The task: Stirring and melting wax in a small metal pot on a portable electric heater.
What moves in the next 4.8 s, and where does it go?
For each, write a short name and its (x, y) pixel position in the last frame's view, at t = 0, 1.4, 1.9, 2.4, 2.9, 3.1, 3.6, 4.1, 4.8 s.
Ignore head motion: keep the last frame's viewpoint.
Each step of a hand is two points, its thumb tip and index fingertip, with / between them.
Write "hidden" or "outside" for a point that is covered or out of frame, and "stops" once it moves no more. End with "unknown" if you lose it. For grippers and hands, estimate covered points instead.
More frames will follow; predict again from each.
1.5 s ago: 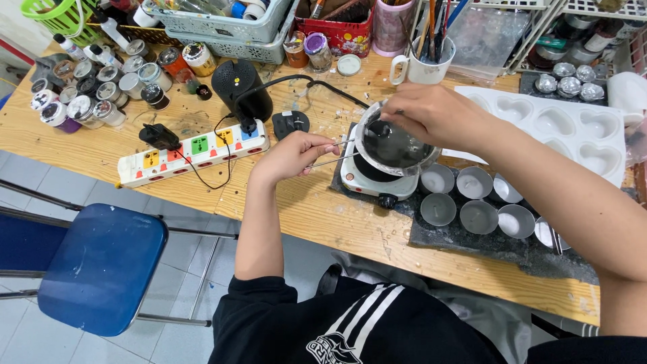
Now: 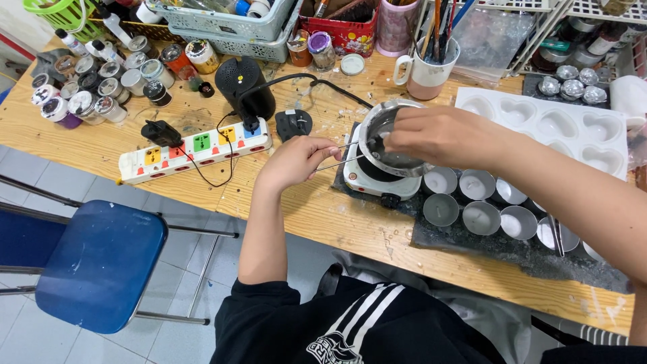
metal spoon: (381, 141) (436, 144) (427, 132) (429, 118) (434, 143) (429, 155) (435, 124) (430, 127) (431, 132)
left hand: (334, 150)/(338, 155) (389, 210)/(403, 207) (434, 185)/(448, 200) (459, 170)/(469, 192) (460, 168)/(479, 187) (456, 161)/(485, 170) (458, 172)/(478, 190) (464, 169)/(485, 184) (464, 163)/(481, 178)
right hand: (406, 152)/(394, 145) (455, 120)/(446, 136) (444, 139)/(436, 127) (465, 146)/(443, 129) (445, 157)/(454, 148) (446, 159)/(450, 154) (465, 168)/(443, 140) (475, 178)/(435, 140) (474, 180)/(440, 149)

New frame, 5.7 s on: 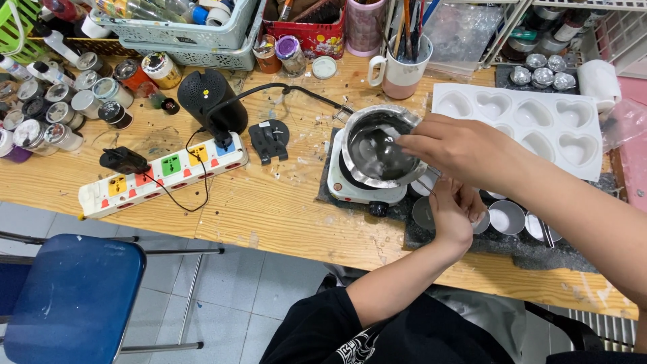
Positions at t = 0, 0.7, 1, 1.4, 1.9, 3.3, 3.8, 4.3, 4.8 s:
metal spoon: (394, 136) (410, 130) (412, 134) (413, 147) (408, 170) (422, 139) (431, 154) (420, 153) (430, 159)
left hand: (443, 170)/(459, 196) (440, 169)/(459, 195) (438, 169)/(459, 192) (436, 167)/(456, 200) (424, 178)/(460, 169) (441, 175)/(461, 196) (429, 188)/(433, 206) (410, 202)/(412, 219) (406, 209)/(409, 224)
right hand: (416, 161)/(404, 142) (451, 170)/(423, 151) (445, 172)/(429, 153) (447, 181)/(429, 163) (428, 189)/(426, 178) (447, 137)/(437, 135) (455, 147)/(452, 151) (449, 133)/(440, 142) (457, 146)/(447, 151)

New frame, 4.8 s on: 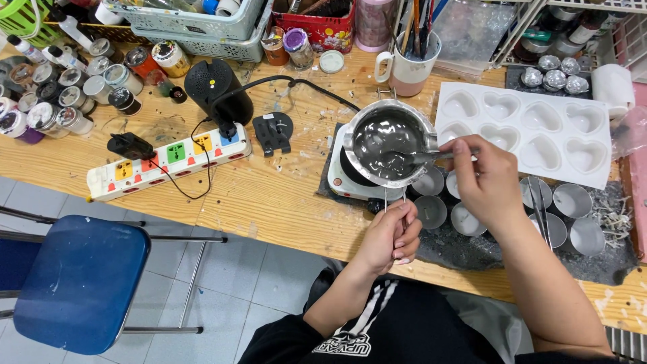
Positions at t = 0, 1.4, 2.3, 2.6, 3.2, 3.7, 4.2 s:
metal spoon: (430, 156) (422, 151) (420, 160) (420, 161) (423, 157) (419, 161) (428, 142)
right hand: (457, 143)/(447, 148) (468, 159)/(451, 161) (453, 152)/(439, 156) (452, 152)/(438, 157) (469, 160)/(454, 163) (454, 152)/(437, 158) (454, 164)/(451, 159)

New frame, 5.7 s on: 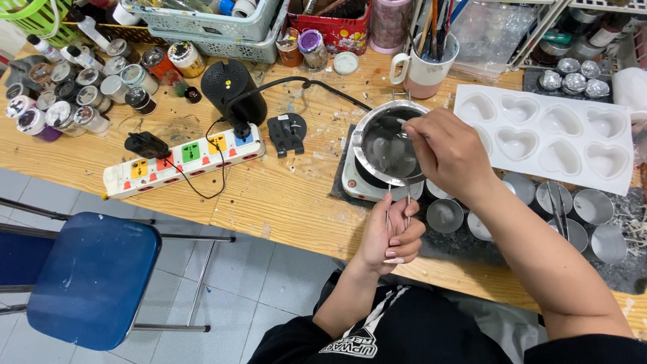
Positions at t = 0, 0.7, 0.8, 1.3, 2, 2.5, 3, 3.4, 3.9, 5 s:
metal spoon: (403, 128) (417, 118) (406, 119) (408, 140) (388, 148) (443, 133) (448, 140) (429, 169) (423, 168) (430, 163)
left hand: (388, 190)/(408, 215) (386, 192)/(405, 213) (384, 191)/(403, 213) (382, 191)/(401, 214) (384, 191)/(401, 214) (385, 191)/(402, 214) (386, 191)/(403, 215) (387, 192)/(403, 214) (385, 191)/(402, 215) (416, 205)/(426, 219)
right hand: (409, 132)/(412, 128) (422, 123)/(425, 120) (412, 125)/(414, 121) (420, 145)/(423, 140) (401, 161)/(397, 153) (455, 128)/(449, 128) (486, 134)/(473, 136) (457, 195)/(454, 191) (438, 201)/(435, 189) (448, 192)/(452, 181)

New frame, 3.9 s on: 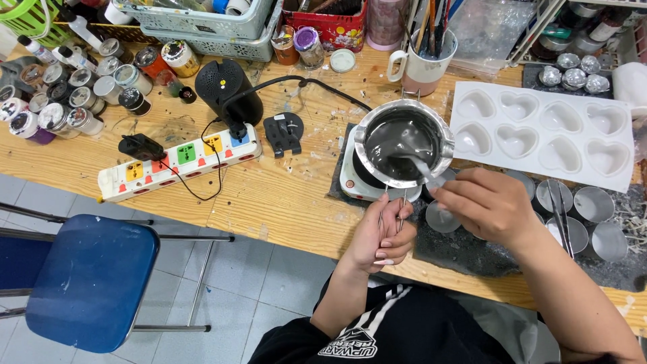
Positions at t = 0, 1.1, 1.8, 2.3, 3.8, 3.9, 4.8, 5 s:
small metal pot with wire handle: (404, 144) (399, 150) (396, 158) (391, 157) (393, 157) stops
metal spoon: (423, 169) (429, 164) (429, 162) (414, 177) (416, 191) (414, 187) (426, 174) (428, 171)
left hand: (384, 191)/(402, 216) (415, 206)/(426, 219) (428, 216)/(435, 229) (414, 219)/(439, 235) (410, 220)/(437, 233) (413, 222)/(436, 234) (418, 222)/(432, 238) (418, 221)/(431, 238)
right hand: (438, 202)/(435, 190) (448, 193)/(452, 182) (442, 199)/(444, 185) (437, 216)/(430, 200) (432, 231)/(431, 211) (431, 225)/(427, 203) (440, 208)/(440, 195) (442, 199)/(442, 189)

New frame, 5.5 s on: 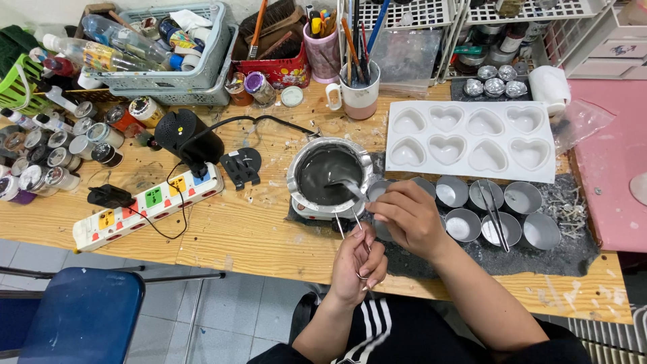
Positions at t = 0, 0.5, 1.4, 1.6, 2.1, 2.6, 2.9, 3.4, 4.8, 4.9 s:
metal spoon: (354, 189) (355, 180) (354, 175) (354, 178) (352, 188) (339, 190) (350, 181) (352, 183) (342, 186) (350, 187)
right hand: (371, 215)/(371, 205) (374, 208)/(372, 197) (376, 195)/(376, 191) (366, 201)/(366, 194) (364, 212)/(364, 201) (356, 216)/(352, 203) (364, 205)/(361, 194) (370, 201)/(368, 195) (365, 202)/(360, 195) (372, 198)/(370, 194)

